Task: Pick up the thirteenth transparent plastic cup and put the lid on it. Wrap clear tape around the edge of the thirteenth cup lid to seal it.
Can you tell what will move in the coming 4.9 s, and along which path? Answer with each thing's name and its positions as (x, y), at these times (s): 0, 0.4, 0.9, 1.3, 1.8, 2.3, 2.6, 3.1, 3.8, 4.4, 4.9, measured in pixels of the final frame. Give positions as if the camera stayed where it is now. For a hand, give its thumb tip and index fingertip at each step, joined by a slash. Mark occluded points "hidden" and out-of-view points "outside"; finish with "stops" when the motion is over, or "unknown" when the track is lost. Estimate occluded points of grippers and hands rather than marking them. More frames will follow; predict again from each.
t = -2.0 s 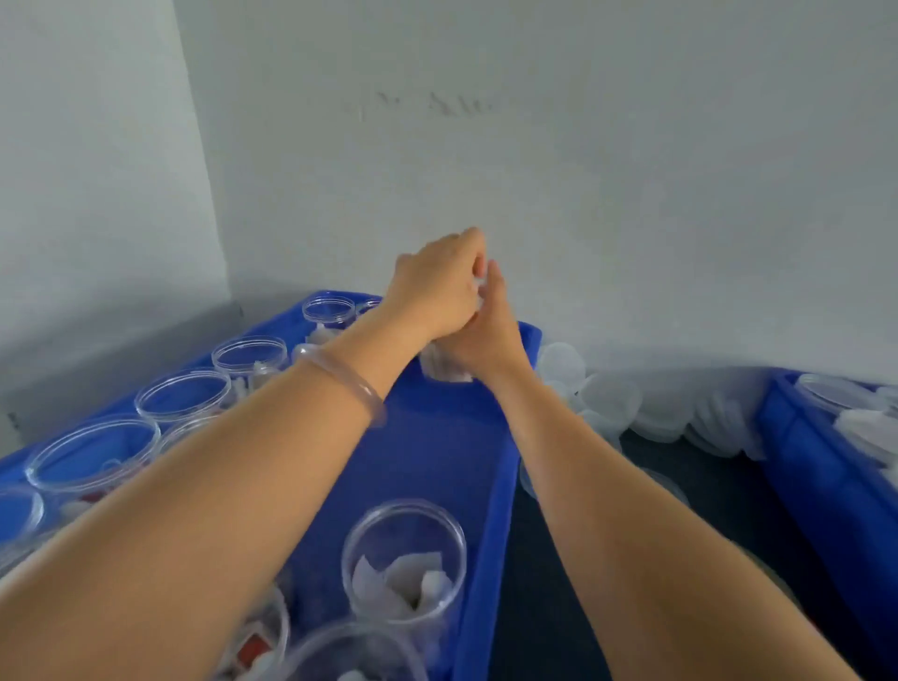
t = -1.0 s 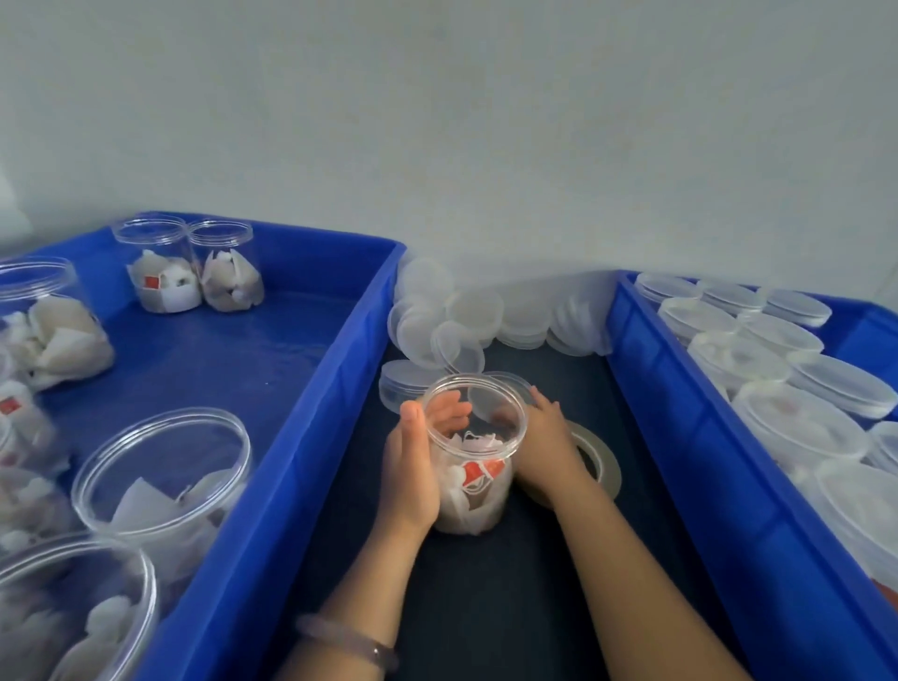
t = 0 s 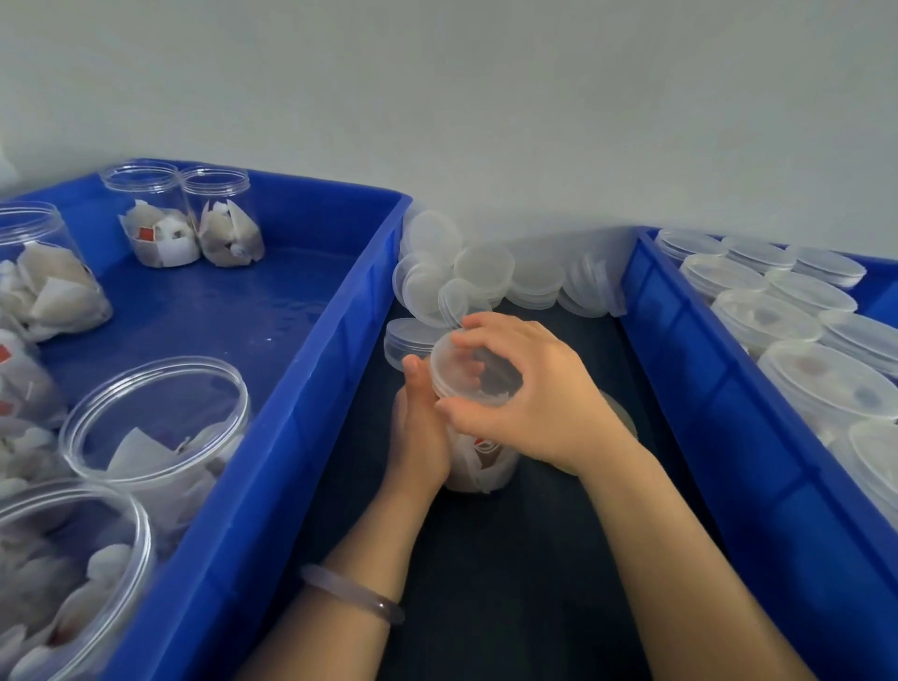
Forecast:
clear plastic cup of tea bags: (477, 428) (473, 429) (483, 432) (475, 433) (471, 387) stops
translucent round plastic lid: (478, 366) (474, 370) (487, 368) (477, 371) (471, 343) stops
roll of clear tape: (586, 431) (586, 431) (586, 431) (586, 431) (577, 433) (575, 449) (576, 438) (574, 444) (575, 440) (583, 435) (584, 415)
left hand: (408, 345)/(486, 351) (425, 356)/(466, 387) (421, 360)/(471, 377) (396, 354)/(481, 367) (464, 379)/(461, 360) (540, 438)/(529, 384) (558, 454)/(544, 403) (541, 441)/(536, 432) (536, 444)/(547, 438) (529, 430)/(533, 434) (521, 406)/(513, 404)
right hand: (433, 405)/(442, 332) (419, 413)/(466, 332) (436, 401)/(466, 314) (424, 390)/(460, 299) (554, 457)/(557, 452) (553, 482)/(544, 455) (555, 473)/(544, 442) (555, 458)/(549, 447) (538, 467)/(547, 445) (535, 458)/(549, 438) (555, 421)/(551, 431)

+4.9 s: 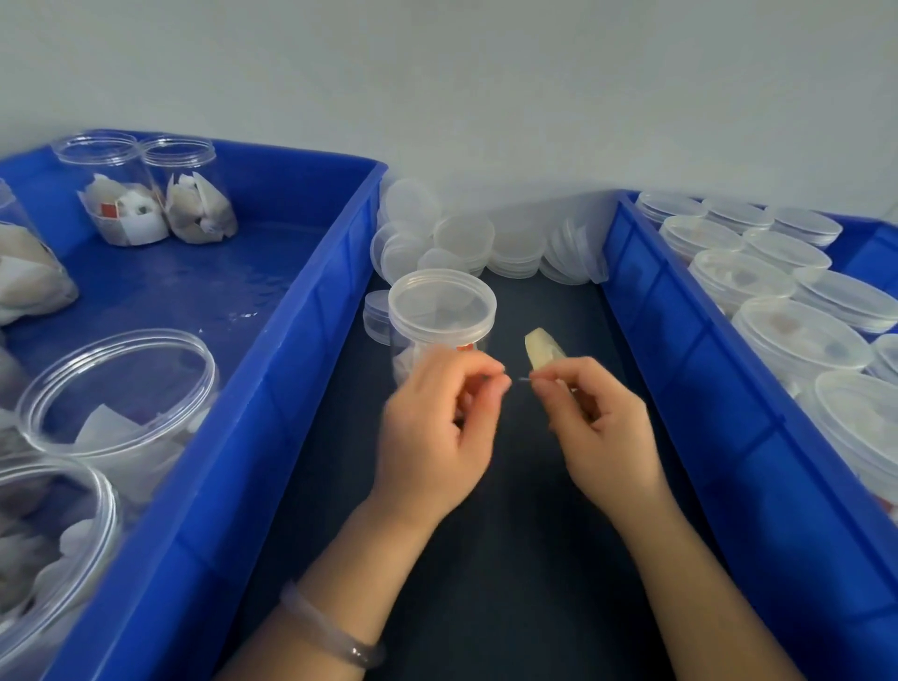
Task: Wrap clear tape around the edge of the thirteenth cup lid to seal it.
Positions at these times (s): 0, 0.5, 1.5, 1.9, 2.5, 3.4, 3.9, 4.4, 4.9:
clear plastic cup of tea bags: (441, 341) (443, 365) (440, 372) (440, 374) (438, 372) (454, 402) (452, 423) (464, 439) (446, 402)
translucent round plastic lid: (442, 305) (443, 311) (434, 321) (433, 322) (429, 320) (448, 338) (444, 343) (460, 353) (446, 326)
roll of clear tape: (557, 374) (529, 315) (521, 336) (521, 334) (513, 335) (562, 367) (559, 365) (584, 393) (568, 398)
left hand: (496, 369)/(489, 367) (479, 352)/(429, 286) (495, 383)/(410, 302) (495, 382)/(409, 301) (491, 378)/(407, 300) (500, 400)/(434, 313) (464, 369)/(434, 322) (456, 390)/(441, 322) (468, 349)/(439, 312)
right hand: (531, 383)/(527, 392) (501, 332)/(501, 339) (477, 347)/(480, 362) (472, 343)/(478, 357) (468, 340)/(472, 356) (479, 376)/(493, 333) (508, 367)/(482, 335) (509, 375)/(470, 328) (482, 400)/(471, 297)

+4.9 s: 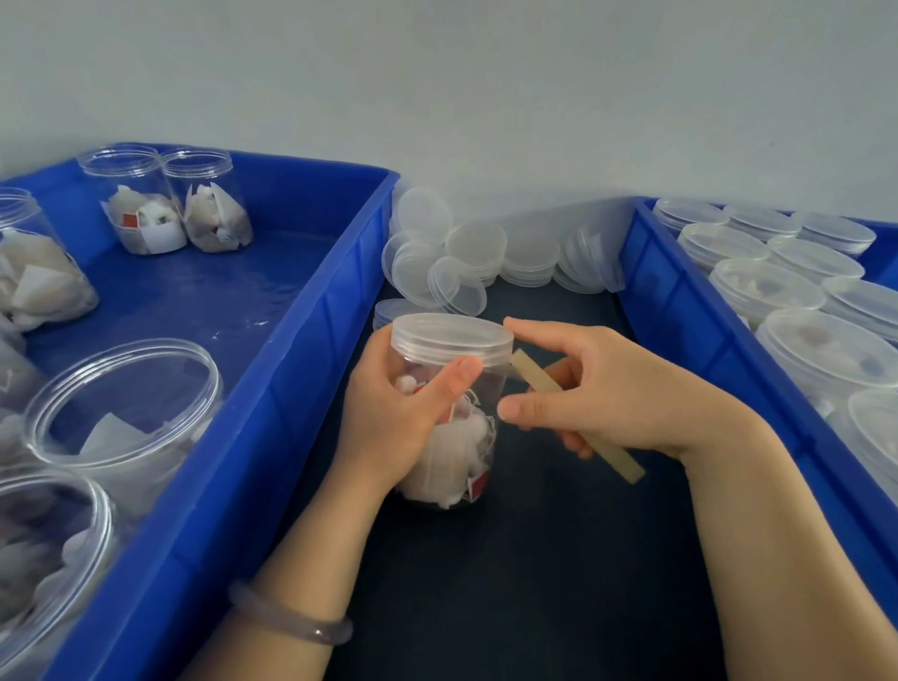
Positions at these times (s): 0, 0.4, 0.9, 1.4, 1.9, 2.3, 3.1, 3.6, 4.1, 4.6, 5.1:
clear plastic cup of tea bags: (449, 417) (454, 431) (458, 446) (446, 403) (457, 431) (461, 448) (454, 429) (471, 436) (461, 416) (457, 431) (463, 414)
translucent round plastic lid: (452, 337) (456, 343) (461, 347) (446, 329) (463, 343) (475, 359) (453, 346) (474, 355) (452, 349) (451, 356) (468, 355)
roll of clear tape: (577, 416) (578, 377) (576, 381) (558, 374) (576, 366) (594, 405) (573, 381) (603, 408) (566, 409) (558, 382) (559, 380)
left hand: (473, 361)/(445, 322) (466, 354)/(467, 347) (412, 356)/(499, 362) (490, 380)/(440, 316) (472, 369)/(469, 354) (458, 391)/(482, 357) (483, 382)/(453, 329) (494, 397)/(457, 335) (495, 392)/(427, 307) (475, 386)/(437, 321) (531, 452)/(471, 287)
right hand: (488, 415)/(479, 307) (539, 358)/(508, 333) (522, 361)/(480, 323) (471, 357)/(456, 339) (535, 354)/(514, 324) (518, 396)/(477, 355) (506, 380)/(485, 324) (516, 403)/(478, 338) (487, 415)/(468, 325) (500, 387)/(474, 316) (483, 415)/(470, 328)

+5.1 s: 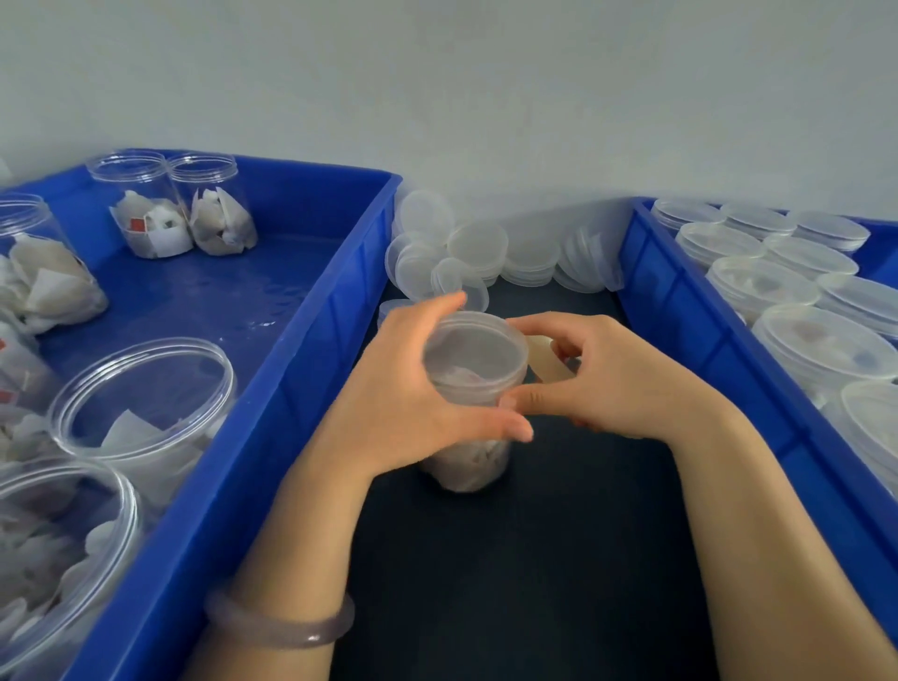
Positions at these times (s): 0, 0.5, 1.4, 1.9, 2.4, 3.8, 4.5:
clear plastic cup of tea bags: (469, 407) (474, 404) (452, 412) (450, 408) (433, 402) (464, 371) (453, 358)
translucent round plastic lid: (473, 351) (478, 352) (473, 351) (468, 349) (451, 343) hidden (455, 310)
roll of clear tape: (561, 374) (561, 369) (551, 386) (538, 361) (525, 353) (572, 398) (565, 407)
left hand: (536, 442)/(475, 285) (524, 410)/(497, 305) (518, 415)/(526, 315) (521, 404)/(526, 320) (491, 398)/(489, 301) (506, 331)/(515, 315) (400, 295)/(443, 297)
right hand: (489, 407)/(475, 325) (521, 388)/(503, 330) (511, 405)/(485, 322) (493, 385)/(511, 280) (481, 396)/(501, 294) (506, 430)/(485, 357) (495, 358)/(512, 309)

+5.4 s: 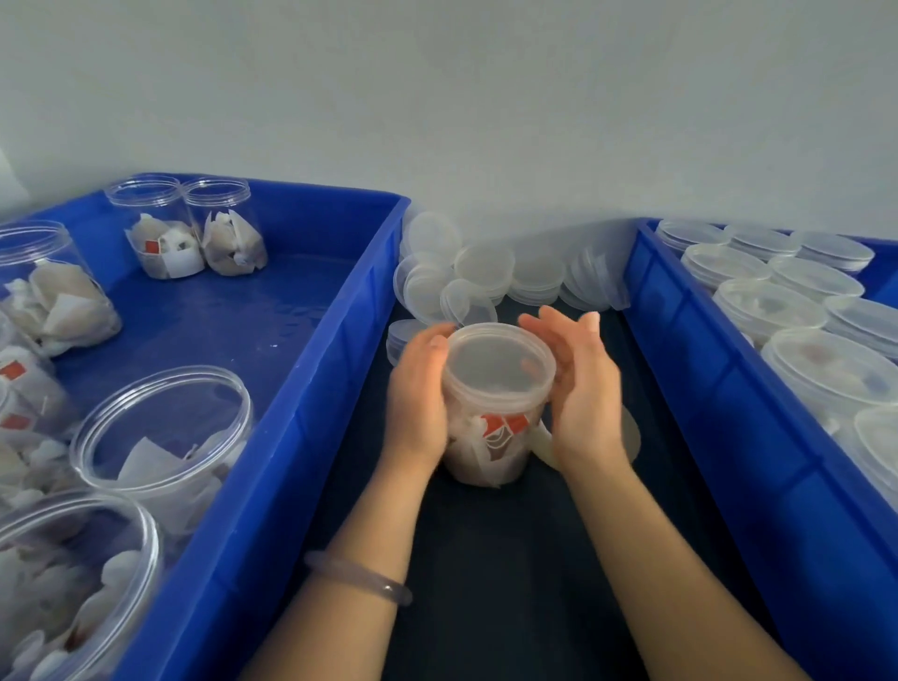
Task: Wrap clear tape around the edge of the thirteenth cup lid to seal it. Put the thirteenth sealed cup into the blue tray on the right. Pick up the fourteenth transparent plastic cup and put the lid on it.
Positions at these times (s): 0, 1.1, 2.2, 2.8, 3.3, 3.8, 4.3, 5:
clear plastic cup of tea bags: (492, 411) (521, 344) outside (878, 296) stops
translucent round plastic lid: (498, 364) (518, 298) outside (883, 281) stops
clear plastic cup of tea bags: (53, 289) (53, 289) (53, 289) (53, 289) (53, 289) (53, 289) (159, 230) (471, 358)
left hand: (438, 331)/(472, 326) (485, 273)/(518, 254) (893, 275)/(856, 278) (777, 228)/(787, 196) (288, 204)/(313, 170) (161, 294)/(81, 239) (124, 225)/(134, 213) (432, 297)/(456, 308)
right hand: (568, 308)/(527, 315) (573, 278)/(544, 240) outside/(891, 263) (797, 227)/(779, 207) (310, 197)/(301, 177) (163, 278)/(135, 240) (136, 269)/(135, 176) (428, 380)/(492, 320)

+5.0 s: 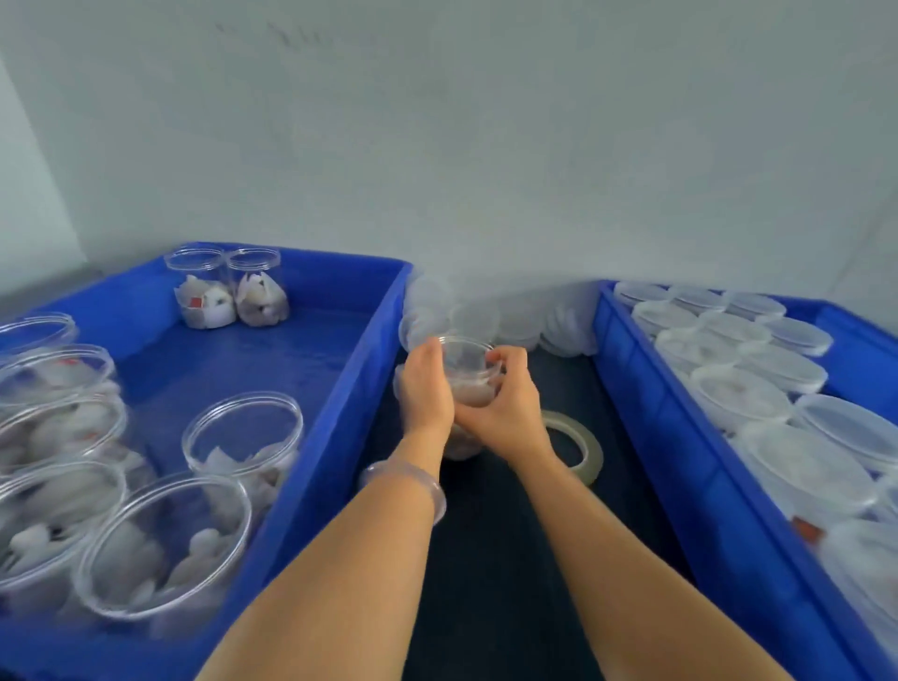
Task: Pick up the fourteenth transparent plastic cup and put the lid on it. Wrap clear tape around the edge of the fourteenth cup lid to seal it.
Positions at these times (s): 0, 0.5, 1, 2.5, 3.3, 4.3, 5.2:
roll of clear tape: (560, 449) (560, 449) (560, 449) (560, 449) (560, 449) (551, 447) (529, 439)
clear plastic cup of tea bags: (464, 395) (466, 421) (466, 416) (473, 423) (480, 429) (461, 392) (461, 392)
translucent round plastic lid: (463, 353) (463, 353) (495, 310) (468, 375) (477, 381) (459, 365) (459, 365)
left hand: (434, 343)/(453, 351) (416, 364)/(453, 363) (417, 366)/(454, 363) (415, 373)/(463, 378) (423, 373)/(472, 389) (463, 400)/(463, 407) (502, 443)/(501, 427)
right hand: (432, 406)/(480, 360) (476, 369)/(490, 350) (487, 319)/(493, 310) (427, 406)/(481, 342) (439, 406)/(464, 341) (517, 469)/(525, 465) (521, 460)/(515, 420)

